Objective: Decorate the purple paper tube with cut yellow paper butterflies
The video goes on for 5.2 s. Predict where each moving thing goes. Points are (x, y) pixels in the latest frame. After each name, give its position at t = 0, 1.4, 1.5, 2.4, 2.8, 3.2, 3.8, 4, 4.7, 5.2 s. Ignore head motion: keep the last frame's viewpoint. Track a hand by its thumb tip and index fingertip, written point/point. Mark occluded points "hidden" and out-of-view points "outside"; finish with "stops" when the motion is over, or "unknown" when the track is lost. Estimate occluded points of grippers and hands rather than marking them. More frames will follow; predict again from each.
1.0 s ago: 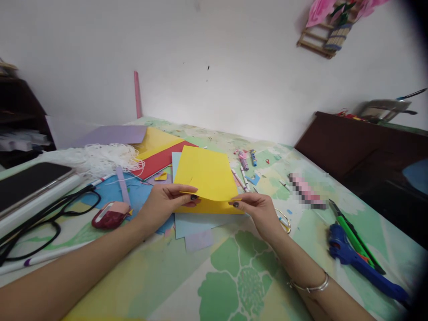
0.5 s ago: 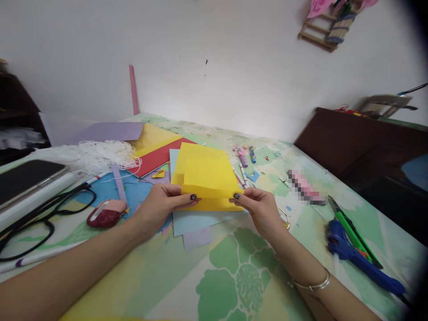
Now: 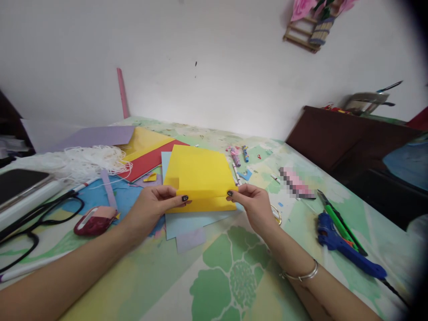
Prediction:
small yellow paper piece: (206, 195) (205, 197) (205, 197) (204, 199) (202, 203) (209, 207) (210, 212) (207, 212) (203, 212) (204, 213)
left hand: (187, 197)/(182, 199) (187, 196)/(175, 197) (187, 195)/(174, 196) (187, 202)/(170, 202) (185, 209)/(181, 201) (199, 225)/(209, 214) (205, 232)/(211, 216) (201, 233)/(208, 216) (194, 237)/(201, 224) (189, 240)/(202, 226)
right hand: (229, 192)/(232, 195) (229, 193)/(237, 193) (228, 193)/(237, 194) (224, 199)/(234, 196) (222, 204)/(231, 202) (221, 208)/(227, 206) (223, 216)/(214, 214) (216, 224)/(206, 221) (215, 232)/(207, 218) (212, 231)/(207, 216)

